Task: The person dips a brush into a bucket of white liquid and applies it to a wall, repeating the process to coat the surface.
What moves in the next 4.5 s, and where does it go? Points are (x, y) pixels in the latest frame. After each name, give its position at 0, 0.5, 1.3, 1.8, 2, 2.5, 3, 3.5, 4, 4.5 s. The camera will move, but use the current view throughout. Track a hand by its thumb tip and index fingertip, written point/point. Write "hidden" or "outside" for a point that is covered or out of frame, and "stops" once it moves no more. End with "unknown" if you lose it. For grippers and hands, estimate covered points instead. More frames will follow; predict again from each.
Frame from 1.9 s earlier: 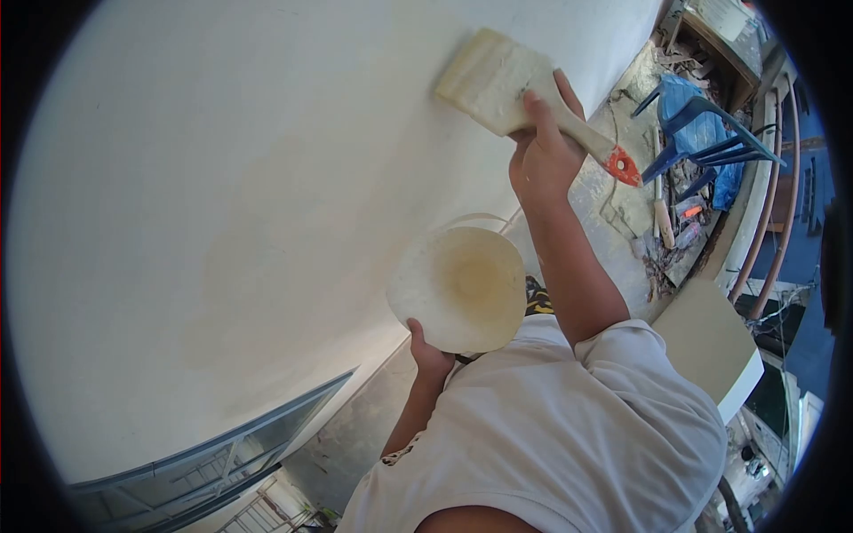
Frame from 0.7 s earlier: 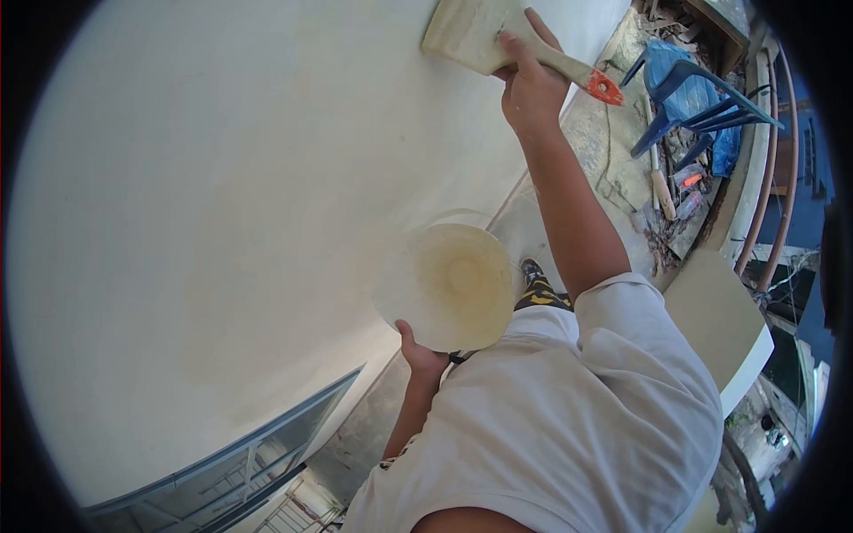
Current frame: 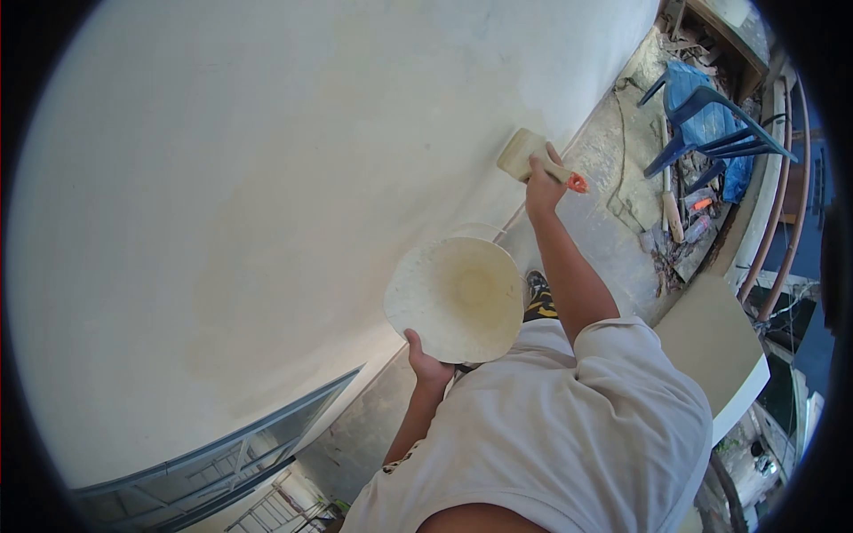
wide paintbrush with red-tipped handle: (536, 161) (514, 60) (521, 65) (518, 103) (512, 98) (524, 26) (595, 156) (536, 239) (517, 209) (515, 209)
small white paint bucket: (454, 300) (451, 297) (468, 276) (459, 284) (461, 284) (464, 286) (468, 288) (515, 235) (521, 224) (519, 227)
left hand: (406, 329)/(428, 308) (400, 319)/(425, 302) (417, 301)/(441, 283) (408, 311)/(433, 289) unknown
right hand: (533, 151)/(546, 138) (518, 66)/(551, 25) (533, 62)/(548, 41) (515, 95)/(534, 72) (517, 105)/(536, 77) (512, 20)/outside (598, 156)/(613, 118) (526, 253)/(526, 216) (511, 221)/(509, 185) (509, 222)/(508, 190)

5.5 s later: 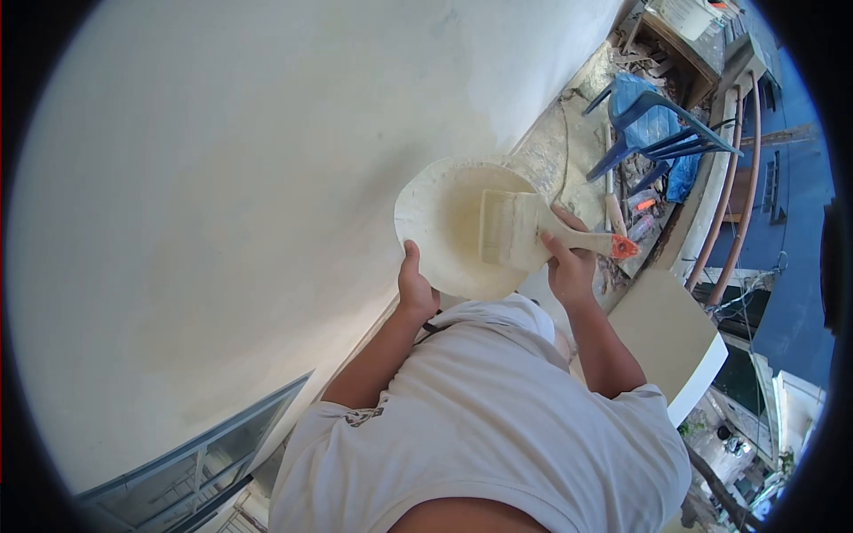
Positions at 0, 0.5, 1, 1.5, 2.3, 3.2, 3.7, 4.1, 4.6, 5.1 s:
wide paintbrush with red-tipped handle: (541, 233) (492, 52) (456, 37) (460, 77) (461, 32) (483, 112) (446, 100) (452, 145) (473, 146) (486, 105)
small white paint bucket: (467, 228) (442, 262) (415, 286) (413, 292) (409, 291) (411, 290) (404, 302) (398, 311) (392, 322) (425, 283)
left hand: (407, 239)/(433, 227) (388, 274)/(414, 263) (364, 303)/(390, 289) (360, 310)/(384, 294) (361, 306)/(385, 295) (363, 303)/(387, 290) unknown
right hand: (547, 234)/(554, 207) (506, 51)/(518, 37) (466, 40)/(490, 26) (461, 64)/(486, 52) (473, 36)/(494, 21) (485, 106)/(505, 92) (450, 100)/(476, 76) (450, 135)/(472, 116) (465, 130)/(485, 117) (485, 89)/(503, 79)

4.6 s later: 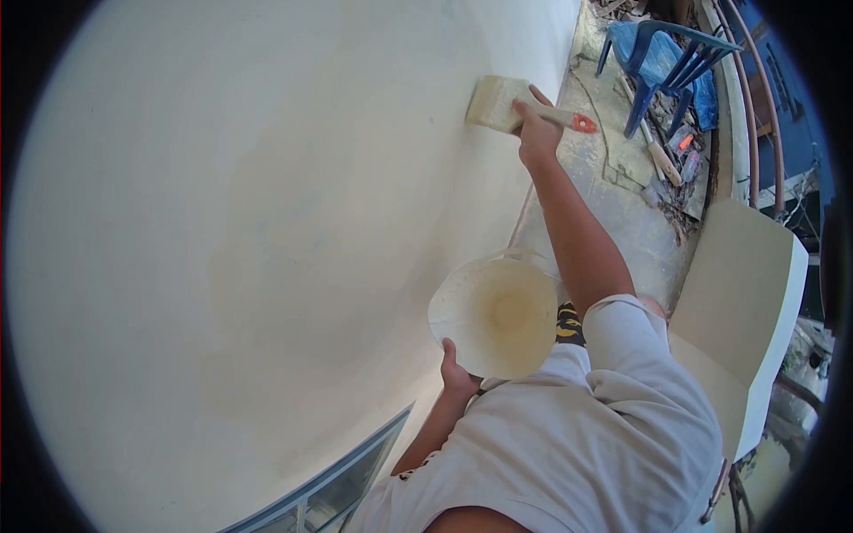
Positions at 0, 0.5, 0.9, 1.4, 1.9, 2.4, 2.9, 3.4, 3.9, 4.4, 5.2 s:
wide paintbrush with red-tipped handle: (520, 108) (516, 66) (490, 13) (465, 6) (483, 20) (613, 121) (571, 160) (546, 166) (550, 176) (612, 191) (600, 151)
small white paint bucket: (493, 317) (518, 262) (522, 229) (527, 223) (533, 217) (556, 203) (558, 192) (553, 190) (555, 194) (552, 212) (541, 208)
left hand: (445, 335)/(469, 320) (468, 286)/(492, 271) (479, 252)/(499, 242) unknown
right hand: (508, 94)/(520, 79) (509, 51)/(519, 40) (491, 9)/outside (471, 3)/outside (483, 13)/(488, 3) (610, 113)/(597, 80) (574, 172)/(561, 141) (548, 181)/(538, 149) (551, 188)/(541, 155) (606, 201)/(602, 174) (599, 164)/(589, 141)

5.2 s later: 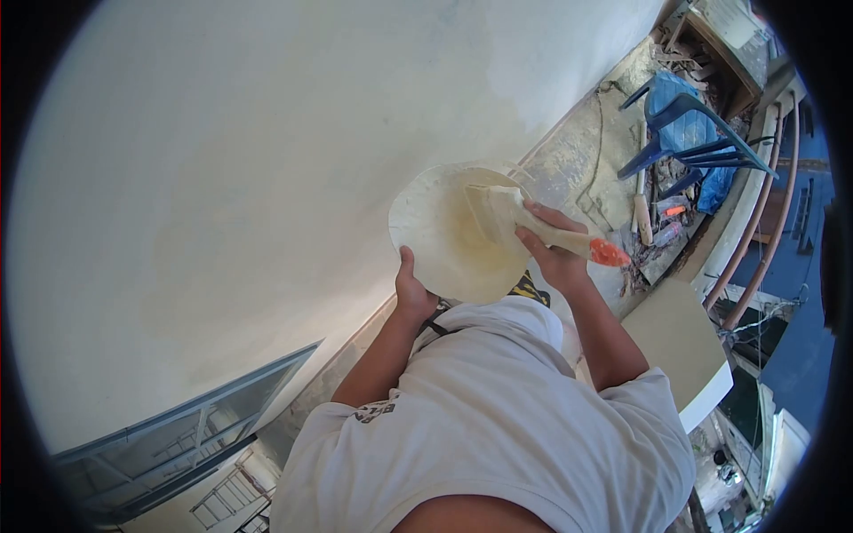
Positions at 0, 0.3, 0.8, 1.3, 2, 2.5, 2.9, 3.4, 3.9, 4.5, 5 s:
wide paintbrush with red-tipped handle: (525, 223) (509, 232) (460, 32) (453, 43) (485, 48) (492, 74) (468, 50) (444, 48) (431, 47) (508, 59) (514, 77)
small white paint bucket: (461, 237) (460, 234) (442, 263) (440, 269) (429, 268) (429, 262) (437, 260) (444, 253) (442, 247) (446, 241) (437, 251)
right hand: (518, 234)/(520, 208) (504, 245)/(506, 219) (478, 32)/(502, 20) (461, 32)/(489, 17) (493, 49)/(514, 35) (500, 68)/(517, 58) (479, 50)/(502, 36) (454, 47)/(477, 31) (434, 42)/(458, 24) (507, 45)/(527, 35) (513, 70)/(528, 59)

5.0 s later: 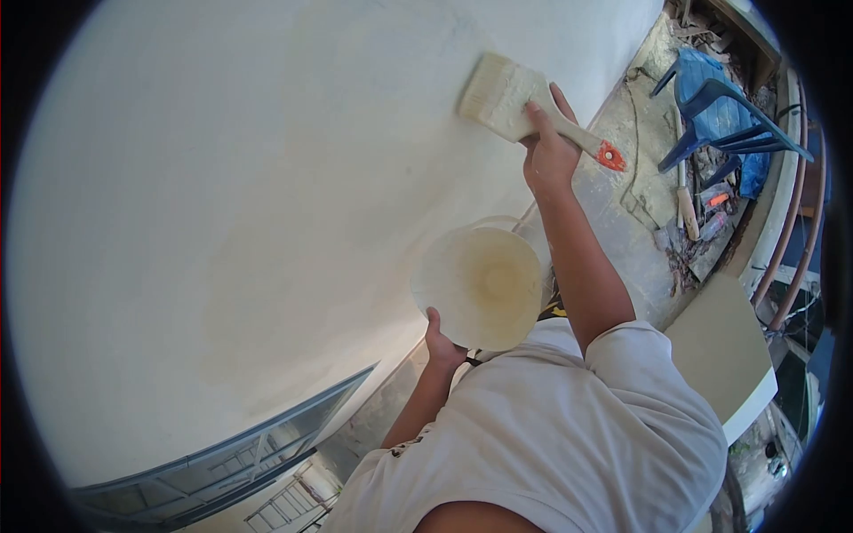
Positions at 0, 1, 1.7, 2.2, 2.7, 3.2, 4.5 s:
wide paintbrush with red-tipped handle: (530, 108) (559, 134) (510, 110) (558, 127) (587, 114) (588, 111) (618, 169)
small white paint bucket: (477, 288) hidden (480, 283) (497, 287) (509, 273) (521, 274) (502, 282)
right hand: (527, 103)/(544, 83) (555, 126)/(566, 114) (498, 93)/(512, 72) (547, 107)/(568, 85) (576, 102)/(587, 87) (575, 97)/(584, 83) (614, 163)/(626, 151)

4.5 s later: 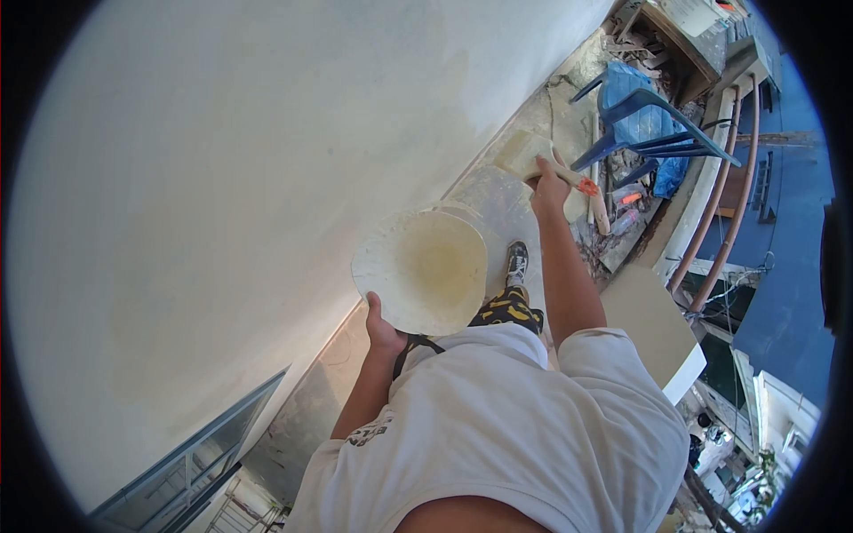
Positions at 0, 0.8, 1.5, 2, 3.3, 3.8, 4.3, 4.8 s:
wide paintbrush with red-tipped handle: (540, 161) (562, 160) (524, 223) (517, 290) (373, 350) (358, 347) (379, 374) (432, 370)
small white paint bucket: (420, 272) (430, 265) (440, 286) (417, 281) (377, 328) (383, 326) (387, 326) (393, 301)
left hand: (370, 291)/(392, 276) (366, 278)/(395, 261) (392, 329)/(413, 299) (369, 326)/(392, 295) (340, 381)/(354, 334) (349, 381)/(354, 332) (339, 369)/(354, 324) (339, 329)/(368, 299)
right hand: (537, 156)/(549, 145) (576, 163)/(566, 141) (529, 225)/(516, 171) (506, 301)/(505, 228) (350, 358)/(358, 309) (344, 361)/(352, 318) (363, 383)/(366, 340) (420, 373)/(429, 350)

